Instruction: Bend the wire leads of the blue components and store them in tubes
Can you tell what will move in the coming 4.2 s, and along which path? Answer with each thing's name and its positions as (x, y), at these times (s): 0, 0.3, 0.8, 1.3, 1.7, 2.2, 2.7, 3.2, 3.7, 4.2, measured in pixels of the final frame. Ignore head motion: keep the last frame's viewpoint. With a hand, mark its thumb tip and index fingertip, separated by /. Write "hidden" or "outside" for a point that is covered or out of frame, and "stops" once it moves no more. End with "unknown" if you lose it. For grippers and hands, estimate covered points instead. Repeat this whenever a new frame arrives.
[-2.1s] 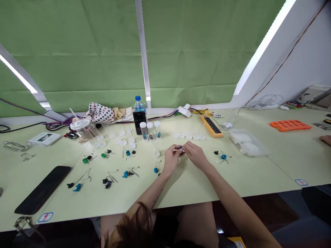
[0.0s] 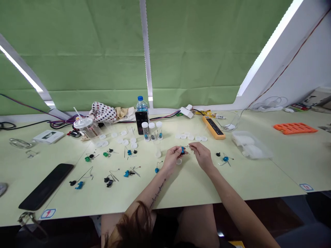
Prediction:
blue component with wire leads: (183, 149) (184, 148) (182, 149) (181, 150) (176, 148) stops
left hand: (182, 147)/(185, 150) (183, 148)/(182, 147) (182, 149)/(182, 147) (180, 149)/(180, 148) (176, 148)/(176, 148) stops
right hand: (192, 148)/(188, 146) (191, 145)/(186, 153) (186, 150)/(185, 149) (186, 147)/(182, 153) (178, 150)/(178, 148) (183, 146)/(179, 151) (183, 145)/(179, 153) (180, 149)/(180, 151) (181, 149)/(178, 151) (182, 148)/(178, 151)

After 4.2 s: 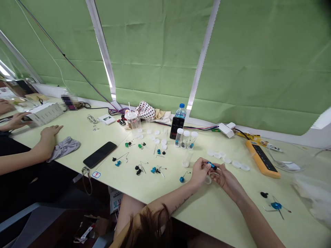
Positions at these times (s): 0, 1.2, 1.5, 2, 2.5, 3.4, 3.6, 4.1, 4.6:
right hand: (220, 166)/(212, 167) (218, 166)/(214, 170) (218, 167)/(215, 164) (216, 168)/(214, 164) (213, 170)/(213, 167) (219, 166)/(212, 169) (213, 169)/(214, 170) (215, 168)/(214, 170) (216, 167)/(212, 173)

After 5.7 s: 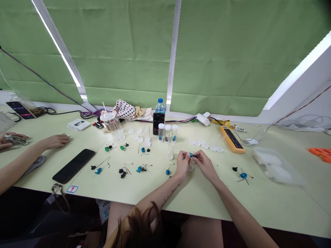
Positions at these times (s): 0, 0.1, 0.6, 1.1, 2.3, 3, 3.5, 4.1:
blue component with wire leads: (191, 155) (191, 154) (188, 153) (201, 161) (201, 158) stops
thin wire piece: hidden hidden (193, 156) (207, 158) hidden hidden hidden hidden
left hand: (190, 152)/(189, 156) (190, 152)/(188, 156) (187, 150)/(187, 155) (200, 163)/(202, 164) (209, 191)/(218, 186) (165, 174)/(170, 169) (165, 171)/(168, 167) (166, 176)/(169, 171)
right hand: (193, 157)/(194, 158) (193, 157)/(194, 156) (196, 156)/(195, 157) (210, 154)/(209, 153) (218, 164)/(219, 165) (190, 179)/(190, 183) (186, 177)/(186, 180) (188, 181)/(186, 184)

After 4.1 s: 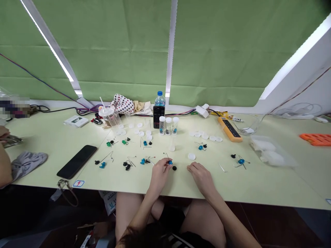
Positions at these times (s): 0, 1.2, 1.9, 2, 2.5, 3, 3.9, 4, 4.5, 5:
thin wire piece: hidden (206, 166) (192, 169) (191, 169) (191, 169) stops
left hand: (170, 165)/(172, 161) (186, 170)/(189, 170) (187, 183)/(188, 173) (189, 183)/(187, 171) (191, 180)/(188, 168) (191, 180)/(188, 167) (193, 181)/(192, 169) stops
right hand: (190, 169)/(188, 172) (211, 166)/(210, 170) (196, 170)/(194, 172) (195, 170)/(194, 173) (194, 170)/(192, 173) (195, 169)/(193, 172) (196, 164)/(195, 168) stops

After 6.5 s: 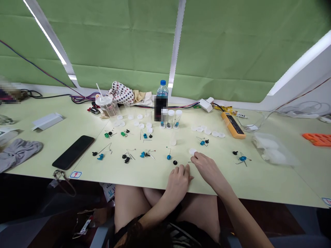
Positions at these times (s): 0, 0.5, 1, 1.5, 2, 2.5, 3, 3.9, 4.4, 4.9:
thin wire piece: (190, 162) (189, 161) (193, 162) (196, 162) (200, 163) (196, 160) (196, 161) (194, 160) stops
right hand: (199, 161)/(196, 166) (198, 160)/(195, 165) (197, 160)/(193, 166) (196, 157)/(195, 161) (204, 162)/(205, 166) (202, 159)/(201, 162) (202, 159)/(199, 162) (200, 159)/(197, 162) (199, 159)/(197, 163) (201, 160)/(199, 165)

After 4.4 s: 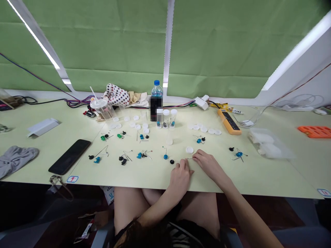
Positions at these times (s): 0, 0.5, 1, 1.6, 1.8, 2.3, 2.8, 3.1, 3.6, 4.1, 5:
blue component with wire leads: (165, 157) (165, 157) (165, 157) (165, 157) (165, 157) (165, 157) (165, 157) (165, 157) (165, 157) (171, 139) (172, 141)
thin wire piece: (190, 158) (189, 158) (189, 158) (188, 158) (188, 158) (188, 158) (188, 158) (188, 157) (179, 151) (180, 144) (178, 143)
left hand: (191, 172)/(187, 160) (191, 172)/(187, 159) (191, 172)/(187, 160) (191, 172)/(187, 159) (191, 172)/(186, 160) (191, 173)/(187, 165) (190, 182)/(191, 173) (179, 179)/(183, 170) (165, 161)/(167, 157) (172, 142)/(176, 138) (174, 143)/(176, 139)
right hand: (195, 157)/(194, 161) (197, 159)/(195, 163) (198, 158)/(196, 163) (198, 158)/(195, 162) (198, 157)/(195, 162) (192, 157)/(191, 162) (194, 157)/(194, 160) (192, 159)/(192, 162) (181, 152)/(181, 153) (182, 146)/(181, 147) (182, 144)/(179, 146)

